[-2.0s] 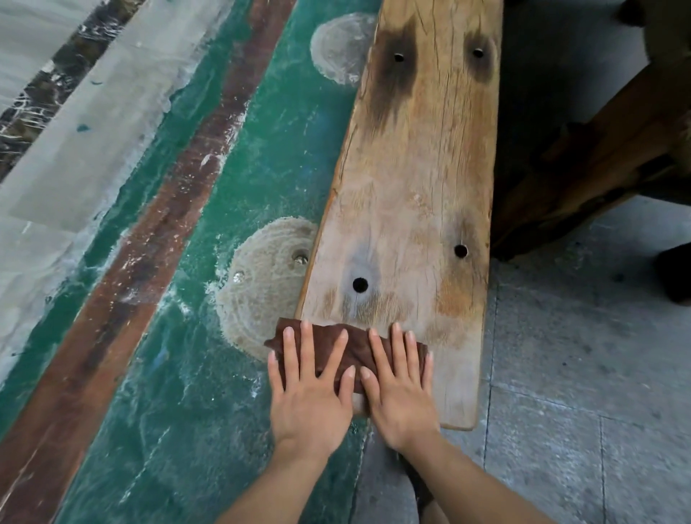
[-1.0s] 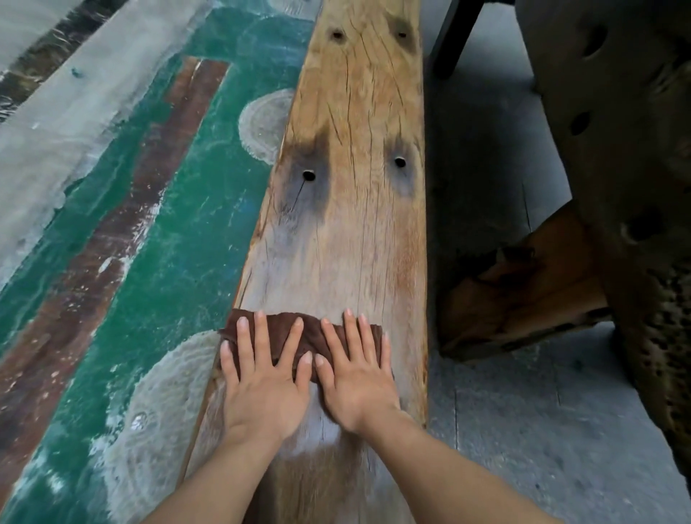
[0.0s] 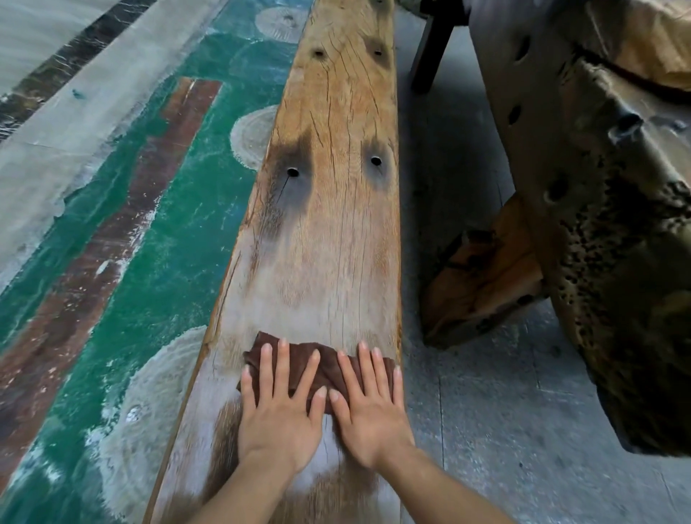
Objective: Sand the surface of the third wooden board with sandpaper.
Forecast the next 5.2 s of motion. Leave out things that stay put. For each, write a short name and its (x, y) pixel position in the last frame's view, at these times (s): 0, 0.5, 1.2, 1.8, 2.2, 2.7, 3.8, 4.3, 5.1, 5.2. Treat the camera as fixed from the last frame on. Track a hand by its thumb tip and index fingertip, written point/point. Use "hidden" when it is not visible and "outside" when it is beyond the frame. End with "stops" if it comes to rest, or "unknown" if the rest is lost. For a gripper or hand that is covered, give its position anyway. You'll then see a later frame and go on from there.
dark brown sandpaper sheet: (321, 372) (329, 456) (336, 351) (347, 255) (351, 231) (325, 272) (284, 225) (292, 179) (333, 236) (336, 243)
left hand: (321, 384)/(310, 345) (327, 472)/(318, 425) (340, 361)/(334, 326) (352, 262)/(346, 236) (352, 237)/(346, 214) (325, 281)/(320, 253) (284, 230)/(277, 205) (293, 183)/(285, 162) (337, 241)/(326, 217) (338, 252)/(326, 224)
right hand: (334, 388)/(343, 349) (345, 472)/(360, 426) (353, 363)/(359, 329) (361, 264)/(365, 239) (363, 238)/(365, 216) (337, 287)/(346, 258) (295, 231)/(298, 205) (302, 183)/(302, 163) (347, 241)/(351, 217) (350, 249)/(356, 225)

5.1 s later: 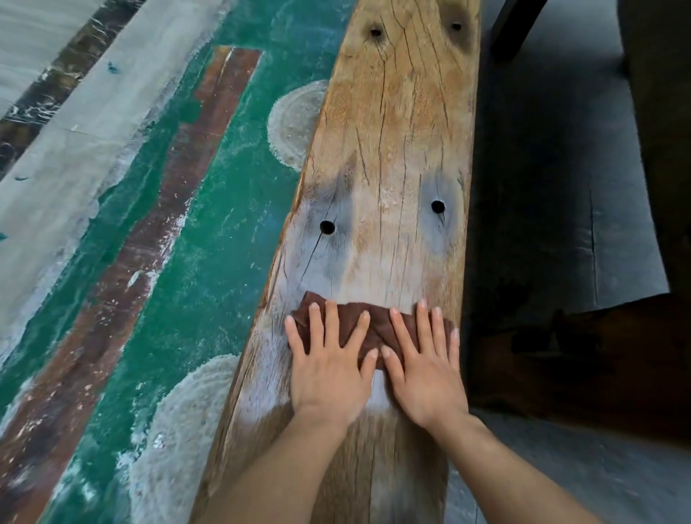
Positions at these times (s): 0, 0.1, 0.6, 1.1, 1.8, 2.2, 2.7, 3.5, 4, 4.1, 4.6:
dark brown sandpaper sheet: (371, 334) (375, 349) (378, 324) (398, 233) (409, 180) (386, 230) (351, 287) (375, 180) (374, 147) (373, 146) (362, 135)
left hand: (376, 344)/(365, 303) (377, 364)/(363, 318) (385, 329)/(383, 293) (407, 234)/(406, 203) (415, 178)/(410, 152) (388, 233)/(382, 201) (359, 291)/(349, 256) (374, 184)/(367, 153) (372, 151)/(368, 124) (370, 153)/(365, 126) (359, 141)/(353, 118)
right hand: (390, 347)/(398, 306) (392, 363)/(404, 321) (396, 324)/(399, 288) (416, 232)/(416, 205) (422, 172)/(421, 148) (397, 225)/(400, 196) (363, 283)/(362, 249) (380, 173)/(378, 147) (379, 140)/(381, 116) (378, 138)/(379, 114) (364, 130)/(367, 106)

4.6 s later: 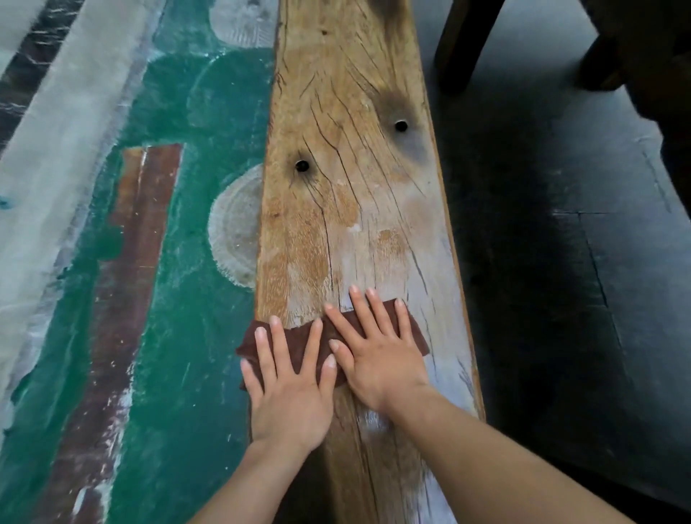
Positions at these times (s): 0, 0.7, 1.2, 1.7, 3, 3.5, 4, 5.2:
dark brown sandpaper sheet: (333, 346) (338, 350) (402, 437) (415, 373) (397, 225) (374, 283) hidden (341, 198)
left hand: (331, 360)/(314, 319) (335, 358)/(320, 319) (404, 447)/(390, 408) (420, 388)/(409, 351) (404, 224)/(394, 193) (377, 288)/(360, 250) unknown
right hand: (335, 336)/(330, 296) (345, 342)/(342, 301) (419, 432)/(416, 390) (435, 369)/(435, 330) (413, 214)/(410, 185) (383, 275)/(381, 240) unknown

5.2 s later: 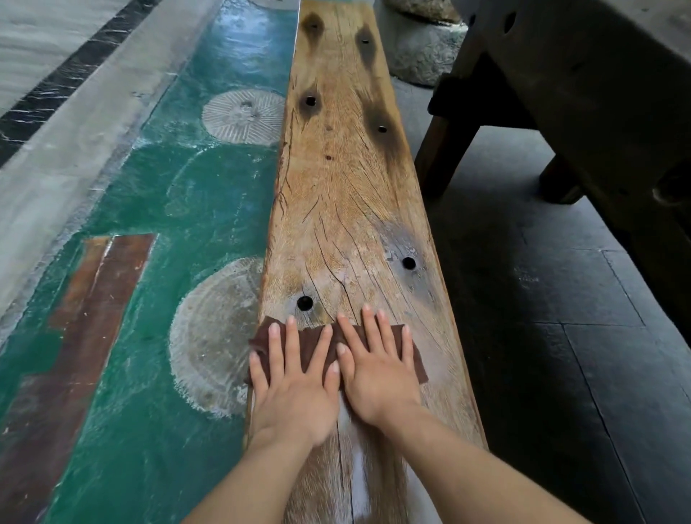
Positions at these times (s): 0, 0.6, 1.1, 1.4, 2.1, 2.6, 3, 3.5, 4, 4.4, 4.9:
dark brown sandpaper sheet: (335, 355) (339, 316) (351, 319) (389, 365) (396, 328) (381, 246) (379, 213) (370, 247) (343, 293) (321, 214) (324, 180)
left hand: (333, 357)/(325, 318) (338, 318)/(332, 284) (350, 325)/(338, 290) (391, 374)/(372, 337) (397, 335)/(385, 298) (384, 250)/(374, 225) (381, 215)/(371, 193) (366, 248)/(355, 222) (342, 303)/(329, 288) (319, 218)/(311, 190) (320, 181)/(315, 161)
right hand: (344, 343)/(346, 307) (348, 307)/(347, 276) (357, 311)/(355, 278) (399, 356)/(395, 319) (409, 325)/(404, 293) (393, 241)/(390, 219) (388, 207)/(384, 188) (373, 239)/(371, 215) (346, 280)/(339, 272) (327, 211)/(327, 188) (328, 174)/(327, 155)

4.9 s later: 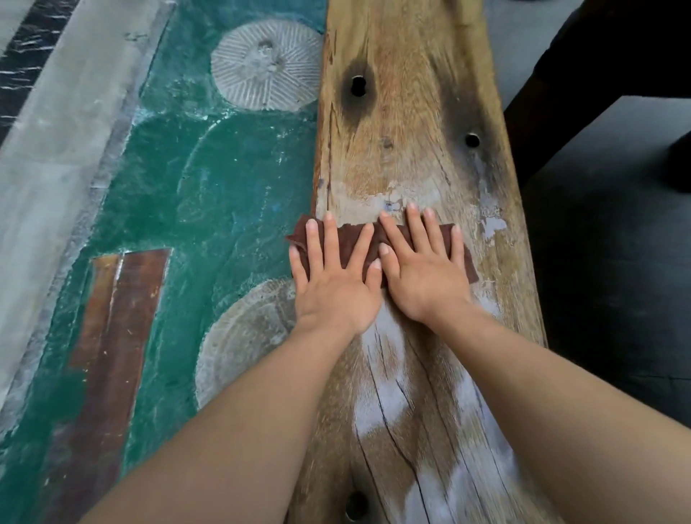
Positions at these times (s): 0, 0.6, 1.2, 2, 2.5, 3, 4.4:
dark brown sandpaper sheet: (380, 253) (409, 299) (493, 426) (458, 243) (448, 172) (447, 176) (395, 171)
left hand: (375, 259)/(366, 220) (406, 306)/(393, 265) (499, 437)/(476, 393) (468, 248)/(459, 209) (458, 175)/(450, 142) (454, 178)/(444, 145) (392, 175)/(386, 151)
right hand: (386, 245)/(386, 207) (418, 291)/(415, 249) (519, 422)/(510, 368) (476, 237)/(479, 201) (465, 160)/(463, 132) (465, 167)/(464, 136) (407, 156)/(404, 125)

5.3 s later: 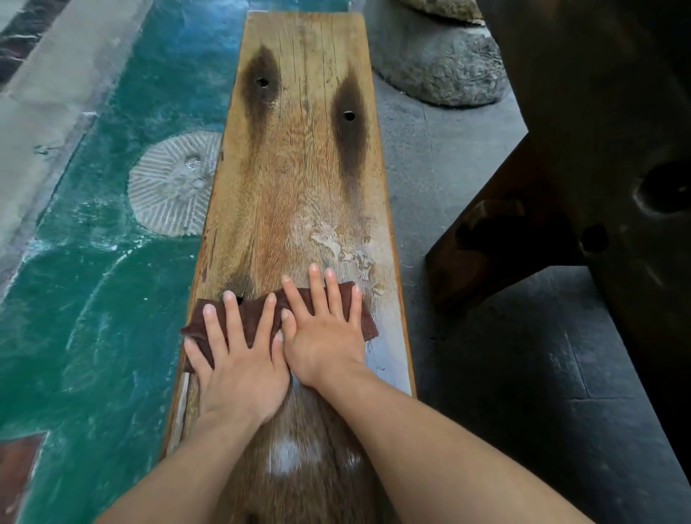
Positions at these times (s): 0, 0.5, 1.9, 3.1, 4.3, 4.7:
dark brown sandpaper sheet: (279, 323) (284, 321) (325, 288) (308, 236) (277, 198) (282, 167)
left hand: (272, 330)/(261, 293) (278, 328)/(264, 289) (319, 293)/(306, 258) (299, 237)/(290, 205) (274, 202)/(264, 171) (279, 166)/(273, 140)
right hand: (288, 308)/(288, 271) (291, 309)/(293, 272) (336, 280)/(340, 244) (313, 225)/(316, 196) (285, 192)/(285, 162) (290, 158)/(290, 135)

